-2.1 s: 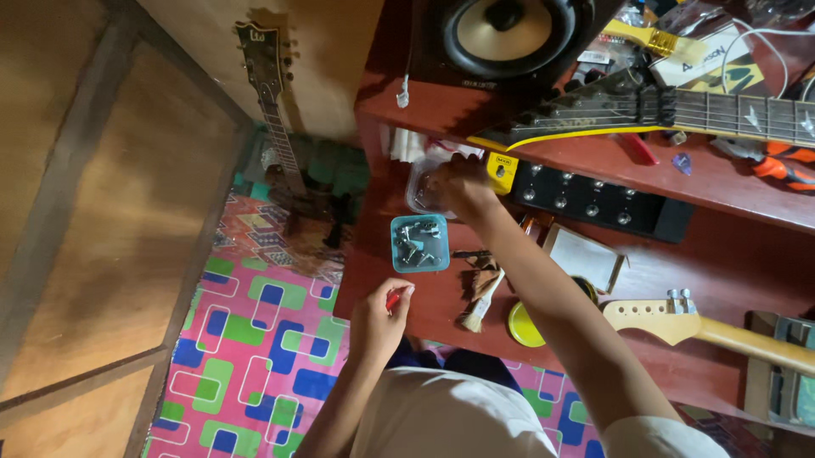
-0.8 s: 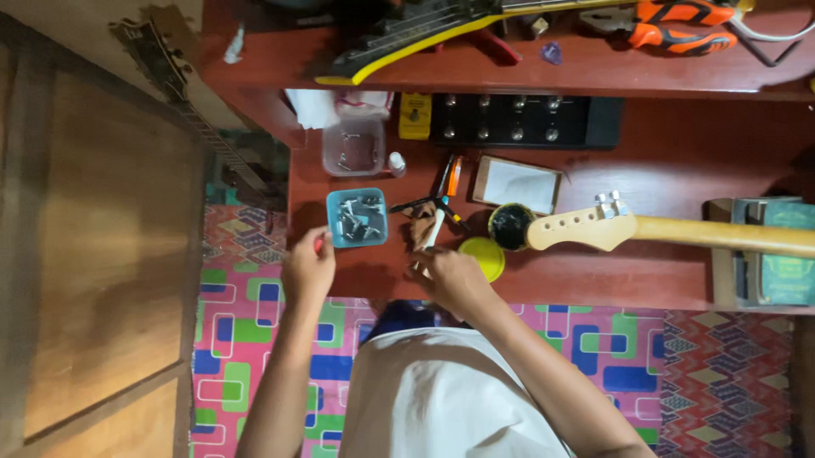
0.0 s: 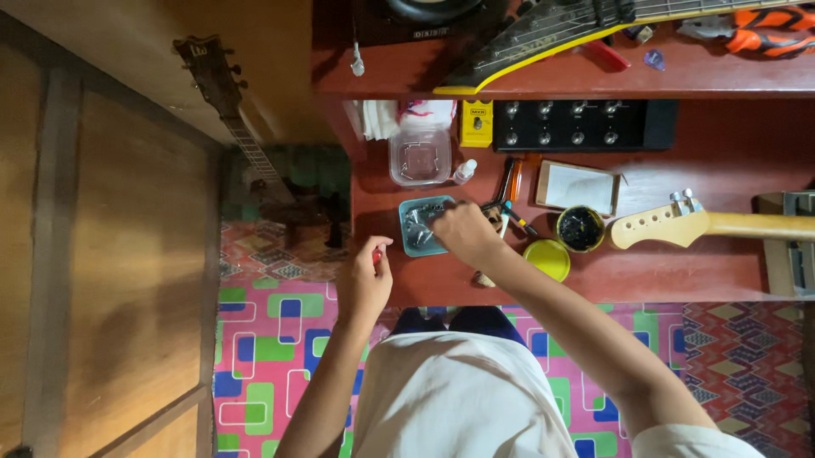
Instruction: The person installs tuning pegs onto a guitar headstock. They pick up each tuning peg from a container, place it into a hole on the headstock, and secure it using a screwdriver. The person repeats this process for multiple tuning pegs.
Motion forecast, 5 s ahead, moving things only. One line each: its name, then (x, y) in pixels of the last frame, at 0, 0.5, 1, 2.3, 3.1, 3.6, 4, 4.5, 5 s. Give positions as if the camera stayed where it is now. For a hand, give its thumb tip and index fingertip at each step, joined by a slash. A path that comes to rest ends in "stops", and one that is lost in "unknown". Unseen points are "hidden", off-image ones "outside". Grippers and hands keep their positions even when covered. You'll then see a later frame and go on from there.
red-handled screwdriver: (377, 257) (470, 260) (671, 243) (671, 203) (683, 225) (676, 228) (672, 237) (522, 263) (391, 286)
chrome tuning peg: hidden (513, 254) (695, 254) (666, 213) stops
left hand: (382, 252)/(391, 242) (504, 254)/(516, 243) (722, 240)/(710, 234) (687, 202)/(687, 198) (697, 219)/(701, 210) (686, 223)/(694, 214) (679, 233)/(690, 218) (559, 284)/(564, 260) (396, 284)/(398, 270)
right hand: (445, 235)/(446, 237) (537, 261)/(539, 266) (735, 264)/(725, 234) (692, 227)/(694, 212) (690, 228)/(689, 216) (692, 228)/(690, 215) (706, 231)/(706, 207) (656, 271)/(655, 263) (456, 232)/(456, 228)

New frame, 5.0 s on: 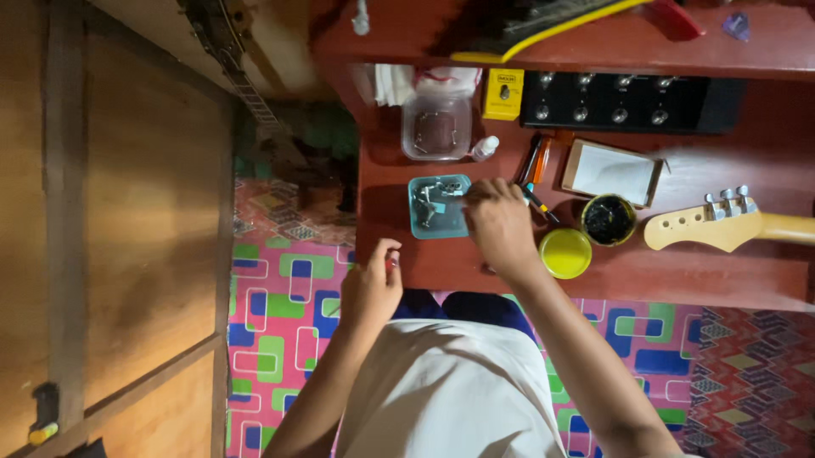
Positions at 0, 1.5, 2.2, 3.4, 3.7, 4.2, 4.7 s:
red-handled screwdriver: (388, 265) (407, 250) (399, 250) (736, 260) (712, 245) (708, 239) (715, 237)
left hand: (394, 263)/(397, 248) (410, 250)/(417, 238) (416, 239)/(418, 225) (757, 246)/(763, 235) (724, 231)/(736, 217) (716, 226)/(734, 215) (729, 226)/(740, 214)
right hand: (464, 211)/(463, 207) (454, 196)/(452, 203) (442, 220)/(448, 217) (789, 253)/(797, 246) (749, 227)/(753, 226) (740, 235)/(743, 220) (735, 229)/(739, 220)

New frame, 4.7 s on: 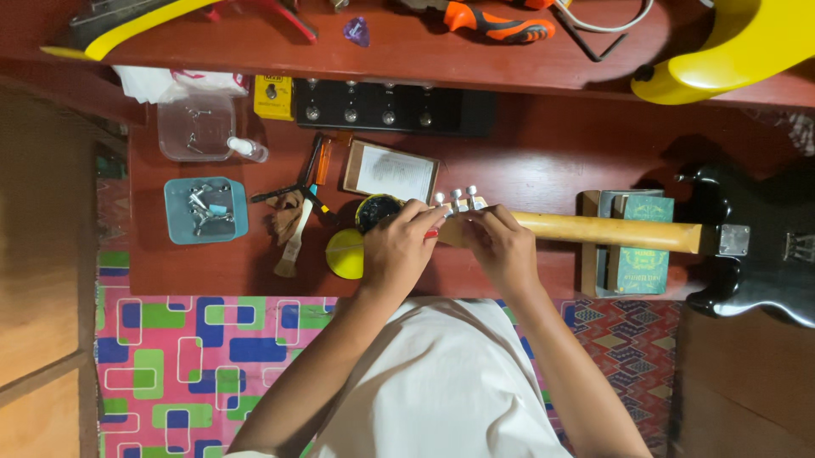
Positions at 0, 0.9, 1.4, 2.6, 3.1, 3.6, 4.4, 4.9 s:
red-handled screwdriver: (429, 235) (429, 233) (437, 231) (439, 230) (442, 229) (524, 219) (529, 209) (528, 209)
left hand: (441, 224)/(448, 213) (439, 225)/(446, 211) (447, 226)/(447, 210) (439, 227)/(447, 222) (438, 234)/(447, 230) (447, 224)/(454, 219) (450, 217)/(453, 209) (449, 218)/(452, 208)
right hand: (466, 226)/(464, 218) (460, 230)/(459, 221) (463, 235)/(460, 227) (481, 231)/(474, 215) (442, 243)/(447, 231) (549, 220)/(568, 214) (555, 211)/(575, 205) (557, 208)/(575, 203)

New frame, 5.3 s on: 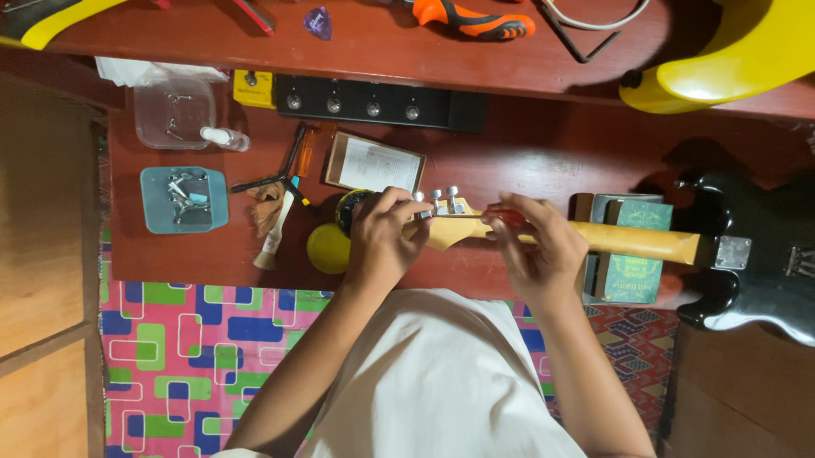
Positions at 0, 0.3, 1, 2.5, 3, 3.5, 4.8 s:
red-handled screwdriver: (486, 216) (477, 210) (479, 231) (466, 220) (468, 222) stops
left hand: (426, 223)/(428, 215) (425, 220)/(429, 211) (424, 220)/(428, 208) (483, 240)/(491, 218) (488, 233)/(494, 216) (494, 239)/(503, 219) (488, 241)/(499, 226)
right hand: (496, 218)/(508, 192) (465, 204)/(475, 175) (478, 238)/(495, 218) (462, 213)/(479, 209) (461, 218)/(476, 213) (464, 226)/(472, 220) (468, 219)/(478, 221)

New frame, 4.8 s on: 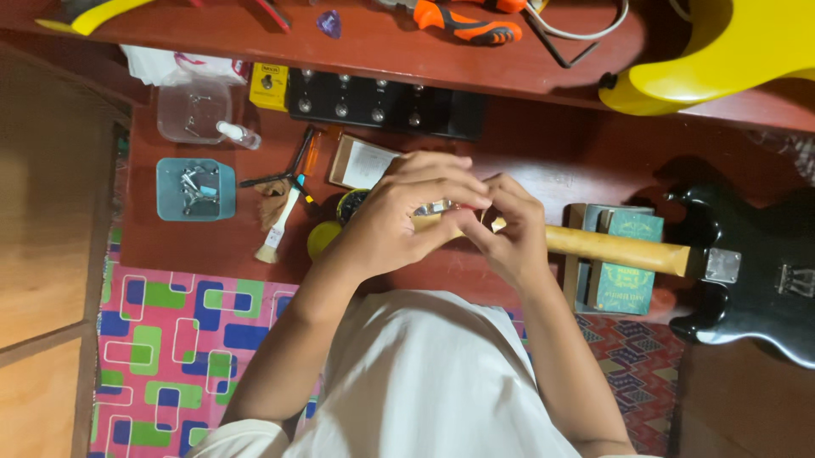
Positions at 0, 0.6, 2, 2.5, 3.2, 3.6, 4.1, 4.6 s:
red-handled screwdriver: (463, 206) (461, 211) (336, 196) (394, 193) (399, 188) (255, 196) (100, 204) (68, 208)
left hand: (474, 221)/(484, 206) (478, 220)/(483, 207) (346, 202)/(356, 173) (416, 194)/(411, 187) (415, 195)/(420, 184) (223, 186)/(227, 176) (120, 199)/(124, 187) (97, 201)/(106, 192)
right hand: (459, 209)/(468, 211) (456, 214)/(471, 211) (414, 199)/(420, 192) (430, 180)/(429, 182) (444, 194)/(439, 192) (413, 206)/(417, 210) (212, 195)/(212, 198) (133, 215)/(155, 209)

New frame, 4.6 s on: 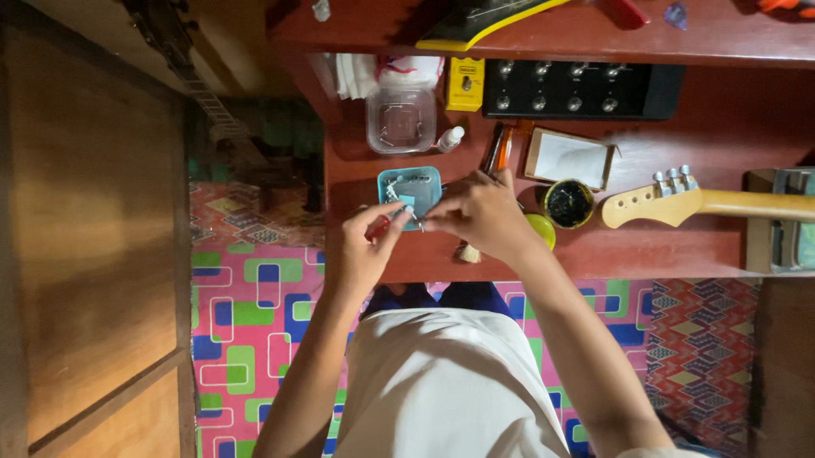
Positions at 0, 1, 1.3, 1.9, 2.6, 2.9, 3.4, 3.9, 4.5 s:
red-handled screwdriver: (376, 229) (657, 182) (649, 184) (649, 182) (647, 182) (640, 191) (647, 207) (465, 250) (367, 239)
chrome tuning peg: (415, 219) (665, 201) (649, 197) (642, 199) stops
left hand: (407, 219)/(406, 209) (687, 187)/(690, 176) (678, 183)/(675, 176) (680, 181)/(678, 172) (672, 182)/(671, 175) (664, 196)/(665, 170) (668, 208)/(677, 186) (474, 234)/(471, 231) (377, 226)/(369, 214)
right hand: (423, 229)/(436, 221) (704, 218)/(701, 197) (689, 206)/(681, 196) (661, 209)/(668, 196) (674, 206)/(685, 197) (678, 207)/(685, 193) (704, 201)/(713, 188) (638, 243)/(642, 241) (410, 190)/(413, 195)

